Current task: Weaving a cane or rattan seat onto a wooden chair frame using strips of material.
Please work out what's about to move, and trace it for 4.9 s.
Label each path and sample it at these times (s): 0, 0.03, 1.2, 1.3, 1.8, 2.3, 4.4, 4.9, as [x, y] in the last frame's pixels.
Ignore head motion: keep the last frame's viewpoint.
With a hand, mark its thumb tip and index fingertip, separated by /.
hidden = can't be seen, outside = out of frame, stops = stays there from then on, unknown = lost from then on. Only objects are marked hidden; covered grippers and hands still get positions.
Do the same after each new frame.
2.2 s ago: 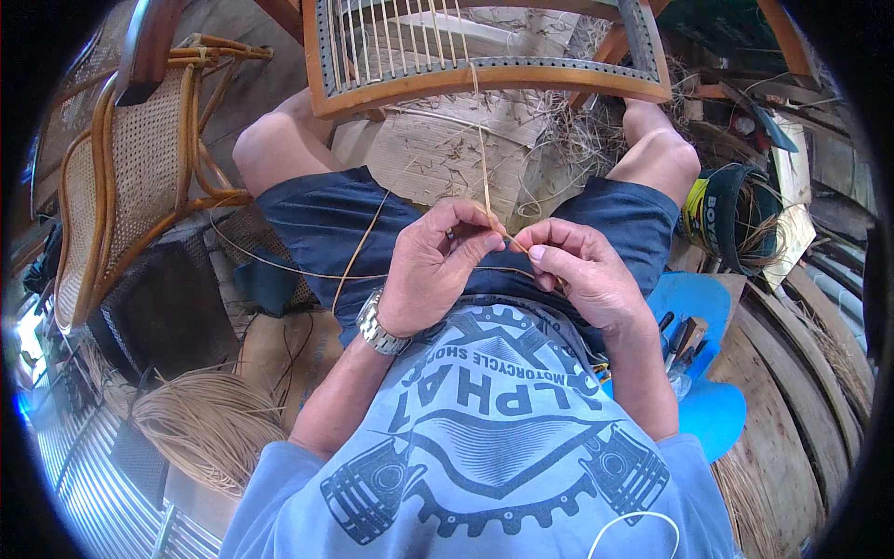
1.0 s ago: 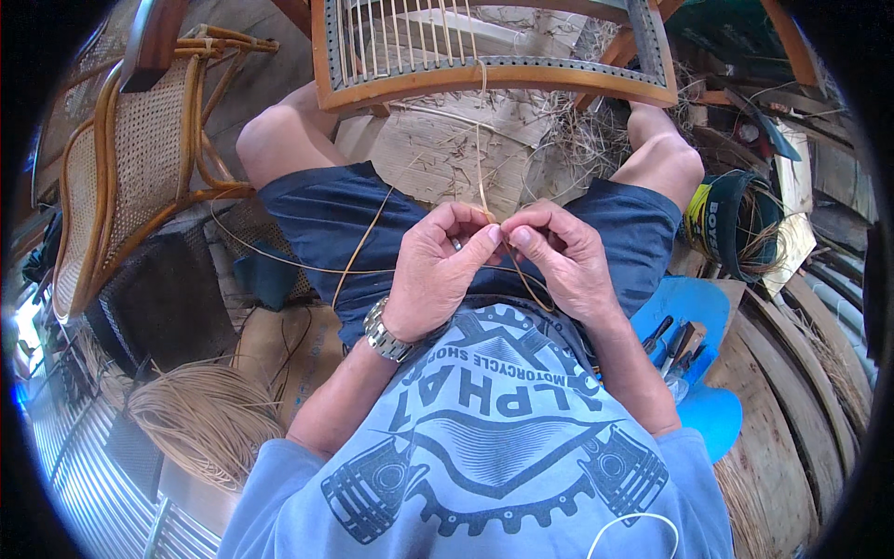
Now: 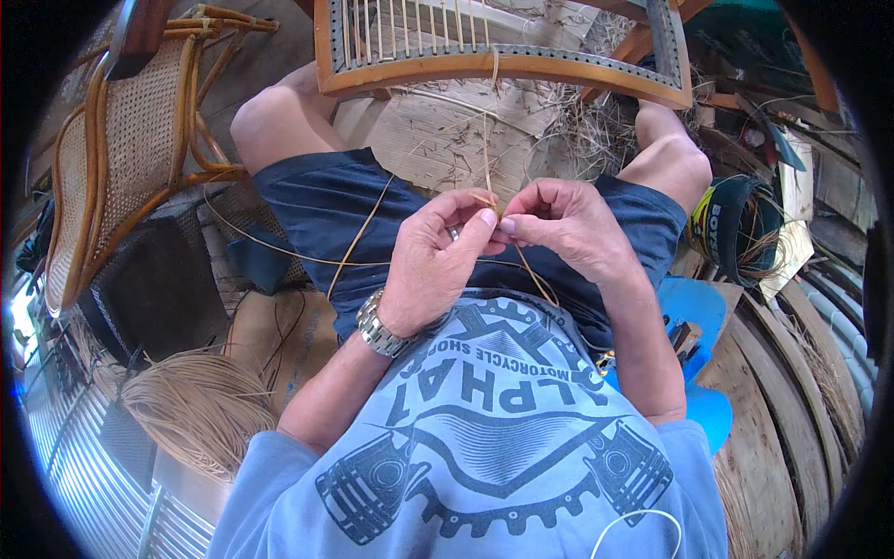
thin rattan strand: [497, 218] [496, 218] [497, 220] [497, 220] [499, 220] [510, 240] [545, 259] [548, 254]
left hand: [493, 220]/[496, 201] [491, 219]/[496, 202] [490, 210]/[493, 211] [491, 212]/[494, 211] [492, 216]/[499, 212] [502, 229]/[495, 207] [539, 217]/[541, 227] [542, 209]/[546, 225]
right hand: [508, 224]/[509, 220] [508, 224]/[509, 221] [521, 228]/[510, 182] [521, 229]/[507, 181] [513, 224]/[518, 178] [520, 257]/[513, 252] [559, 287]/[542, 269] [562, 282]/[549, 270]

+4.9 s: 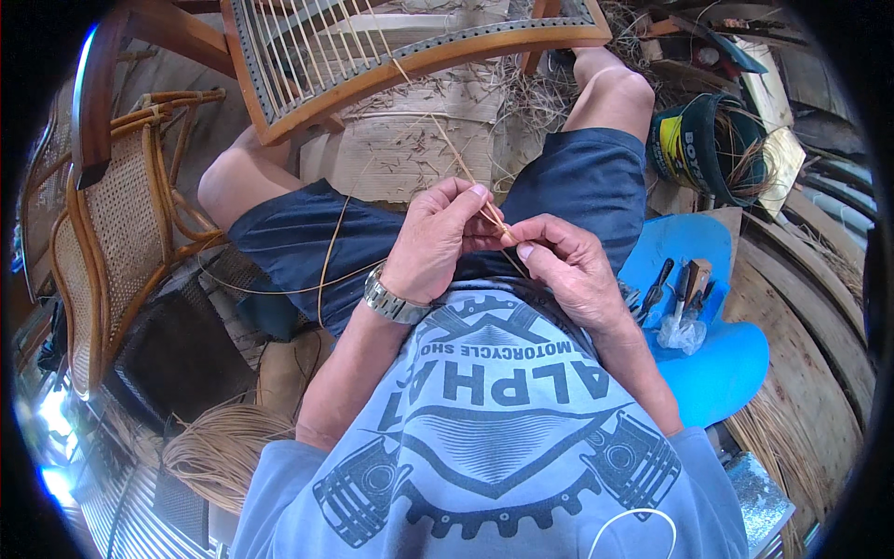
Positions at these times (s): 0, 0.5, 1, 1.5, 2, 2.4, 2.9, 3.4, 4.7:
thin rattan strand: [500, 226] [503, 236] [497, 227] [483, 211] [482, 204] [500, 217] [496, 203] [494, 197] [499, 164]
orange and black pliers: hidden [612, 315] [612, 315] [612, 315] [612, 315] hidden hidden hidden [543, 219]
left hand: [479, 185]/[491, 199] [487, 226]/[494, 213] [471, 219]/[473, 205] [465, 212]/[473, 203] [466, 205]/[471, 199] [487, 223]/[491, 220] [483, 211]/[491, 204] [479, 201]/[488, 193] [487, 173]/[484, 167]
right hand: [523, 250]/[507, 242] [518, 256]/[506, 248] [527, 260]/[517, 240] [652, 317]/[658, 317] [628, 349]/[635, 341] [610, 310]/[626, 303] [618, 297]/[633, 296] [612, 307]/[625, 304] [544, 258]/[543, 206]

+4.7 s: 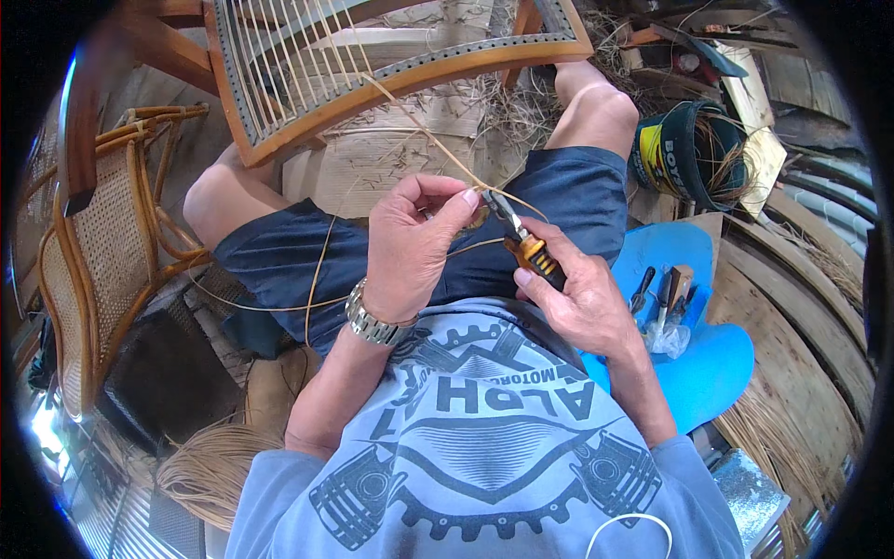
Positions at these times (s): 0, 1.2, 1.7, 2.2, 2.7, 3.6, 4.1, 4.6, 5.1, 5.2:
thin rattan strand: [481, 187] [474, 190] [494, 197] [493, 195] [468, 194] [469, 194] [461, 195] [462, 192] [464, 186] [466, 182]
orange and black pliers: [525, 240] [511, 235] [525, 243] [635, 308] [598, 305] [585, 302] stops
left hand: [469, 197]/[466, 190] [472, 204]/[469, 201] [492, 215]/[488, 207] [481, 207]/[480, 198] [457, 202]/[456, 194] [458, 202]/[456, 194] [451, 205]/[452, 196] [452, 200]/[450, 191] [451, 192]/[450, 184] [452, 188]/[451, 181]
right hand: [526, 278]/[525, 226] [515, 267]/[518, 220] [507, 277]/[516, 256] [604, 334]/[601, 317] [574, 302]/[593, 309] [584, 313]/[588, 313] [608, 244]/[634, 265] [616, 238]/[640, 259] [615, 322]/[654, 304] [602, 342]/[641, 317]

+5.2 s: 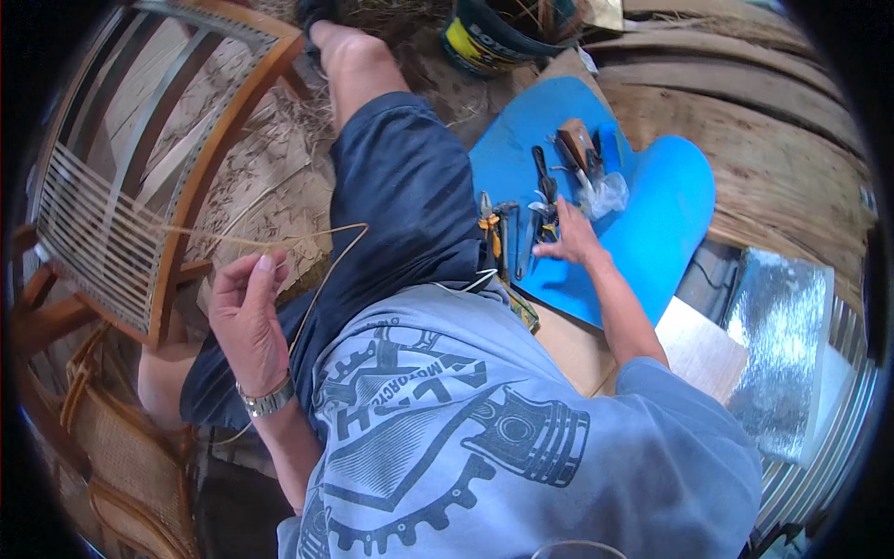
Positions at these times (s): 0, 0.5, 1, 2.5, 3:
thin rattan strand: [271, 245] [259, 258] [257, 257] [249, 374] [249, 374]
yellow and green snips: [546, 224] [568, 222] [324, 303] [517, 145] [534, 186]
left hand: [259, 264]/[257, 257] [262, 269]/[260, 264] [254, 268]/[255, 262] [203, 324]/[198, 316] [179, 286]/[157, 279]
right hand: [544, 243]/[563, 195] [572, 227]/[566, 207] [414, 289]/[375, 257] [532, 170]/[513, 129] [525, 146]/[540, 116]

